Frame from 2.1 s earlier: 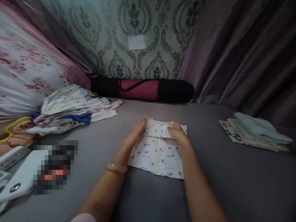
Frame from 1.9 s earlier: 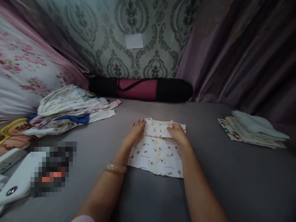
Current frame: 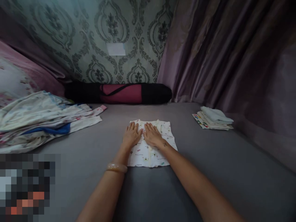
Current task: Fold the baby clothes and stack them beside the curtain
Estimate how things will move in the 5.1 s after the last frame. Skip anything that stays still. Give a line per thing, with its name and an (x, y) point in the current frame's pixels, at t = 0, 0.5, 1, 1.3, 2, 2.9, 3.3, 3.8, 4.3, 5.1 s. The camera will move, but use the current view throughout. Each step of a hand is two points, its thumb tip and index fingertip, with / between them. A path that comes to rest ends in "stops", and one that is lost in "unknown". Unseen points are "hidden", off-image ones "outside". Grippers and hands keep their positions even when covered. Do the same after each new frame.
left hand: (141, 130)/(138, 124) (142, 130)/(137, 124) (151, 145)/(151, 135) (149, 151)/(146, 149) (150, 162)/(147, 165) (162, 152)/(161, 142) (160, 163)/(156, 147) (132, 172)/(138, 164) (116, 162)/(126, 156) (122, 159)/(132, 154)
right hand: (143, 132)/(145, 125) (150, 129)/(151, 125) (157, 150)/(153, 137) (155, 166)/(151, 150) (173, 166)/(168, 159) (166, 147)/(160, 140) (166, 165)/(159, 151) (187, 184)/(182, 188) (189, 162)/(178, 160) (181, 159)/(173, 152)

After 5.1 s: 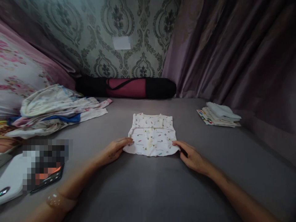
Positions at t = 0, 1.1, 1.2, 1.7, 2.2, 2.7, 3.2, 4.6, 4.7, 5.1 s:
white patterned baby shirt: (152, 134) (153, 120) (153, 122) (154, 121) (153, 121) (153, 121) (152, 121) stops
left hand: (124, 146)/(134, 143) (138, 113)/(138, 116) (138, 114)/(137, 116) (137, 113)/(137, 114) (136, 113)/(136, 114) (142, 113)/(141, 113) (149, 122)/(147, 116) (137, 121)/(136, 117) stops
right hand: (180, 150)/(172, 143) (170, 116)/(168, 117) (170, 117)/(169, 117) (171, 115)/(171, 117) (171, 115)/(173, 118) (167, 113)/(166, 114) (151, 122)/(150, 117) (162, 118)/(164, 113) (162, 120)/(164, 115) (160, 118)/(162, 114)

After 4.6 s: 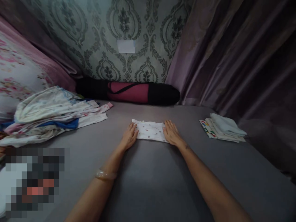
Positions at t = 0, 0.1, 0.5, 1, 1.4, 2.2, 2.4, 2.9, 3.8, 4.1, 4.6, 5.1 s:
left hand: (137, 130)/(136, 125) (137, 131)/(137, 125) (137, 131)/(136, 125) (135, 131)/(136, 126) (135, 130)/(136, 125) (132, 130)/(135, 124) (130, 130)/(134, 123) (127, 127)/(130, 123) (147, 131)/(143, 124) (144, 132)/(141, 126) (139, 131)/(139, 126) (136, 130)/(137, 125)
right hand: (164, 128)/(166, 122) (163, 131)/(165, 124) (162, 129)/(164, 123) (154, 130)/(156, 124) (147, 130)/(148, 122) (140, 130)/(141, 122) (138, 126)/(140, 120) (131, 128)/(132, 121) (162, 132)/(163, 125) (171, 132)/(172, 126) (167, 133)/(168, 126) (151, 132)/(152, 125)

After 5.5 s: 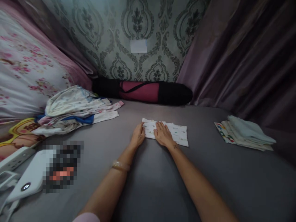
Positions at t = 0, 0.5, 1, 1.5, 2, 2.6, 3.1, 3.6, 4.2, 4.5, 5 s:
white patterned baby shirt: (164, 132) (165, 131) (164, 131) (165, 131) (164, 131) (165, 130) (169, 132) (159, 130) (156, 129) stops
left hand: (144, 127)/(145, 122) (143, 124)/(144, 121) (145, 125)/(146, 122) (151, 126)/(153, 122) (163, 127)/(165, 125) (164, 128)/(165, 124) (171, 132)/(169, 126) (167, 138)/(167, 125) (147, 127)/(147, 128) (145, 125)/(147, 129) (150, 128)/(147, 130)
right hand: (155, 129)/(156, 122) (144, 129)/(144, 122) (187, 127)/(186, 127) (186, 132)/(187, 136) (181, 131)/(180, 134) (179, 131)/(179, 129) (185, 131)/(184, 126) (163, 126)/(164, 123) (150, 128)/(151, 127) (149, 126)/(150, 128) (154, 126)/(152, 130)

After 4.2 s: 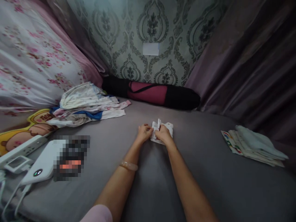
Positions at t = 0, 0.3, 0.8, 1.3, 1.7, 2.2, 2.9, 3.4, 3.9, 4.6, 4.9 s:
left hand: (152, 129)/(152, 130) (151, 127)/(152, 131) (155, 130)/(152, 132) (154, 131)/(151, 133) (154, 131)/(151, 131) (147, 125)/(148, 126) (145, 124)/(146, 125) (156, 131)/(151, 131) (157, 133)/(153, 132) (161, 122)/(160, 122) (160, 125)/(159, 124)
right hand: (155, 130)/(156, 129) (155, 128)/(155, 130) (160, 129)/(157, 132) (160, 129)/(163, 125) (164, 127)/(163, 124) (155, 130)/(157, 124) (148, 132)/(150, 125) (166, 139)/(168, 131) unknown

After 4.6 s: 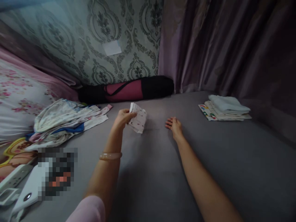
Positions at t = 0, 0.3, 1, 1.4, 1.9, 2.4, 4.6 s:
white patterned baby shirt: (137, 118) (135, 121) (148, 128) stops
left hand: (136, 114)/(136, 114) (136, 117)/(136, 116) (148, 118)/(149, 119) (163, 126)/(157, 119) (158, 121)/(156, 117) (150, 125)/(146, 120) unknown
right hand: (175, 117)/(170, 117) (174, 117)/(168, 117) (173, 117)/(167, 119) (172, 117)/(168, 119) (172, 117)/(167, 119) (171, 117)/(167, 119) (154, 127)/(154, 125)

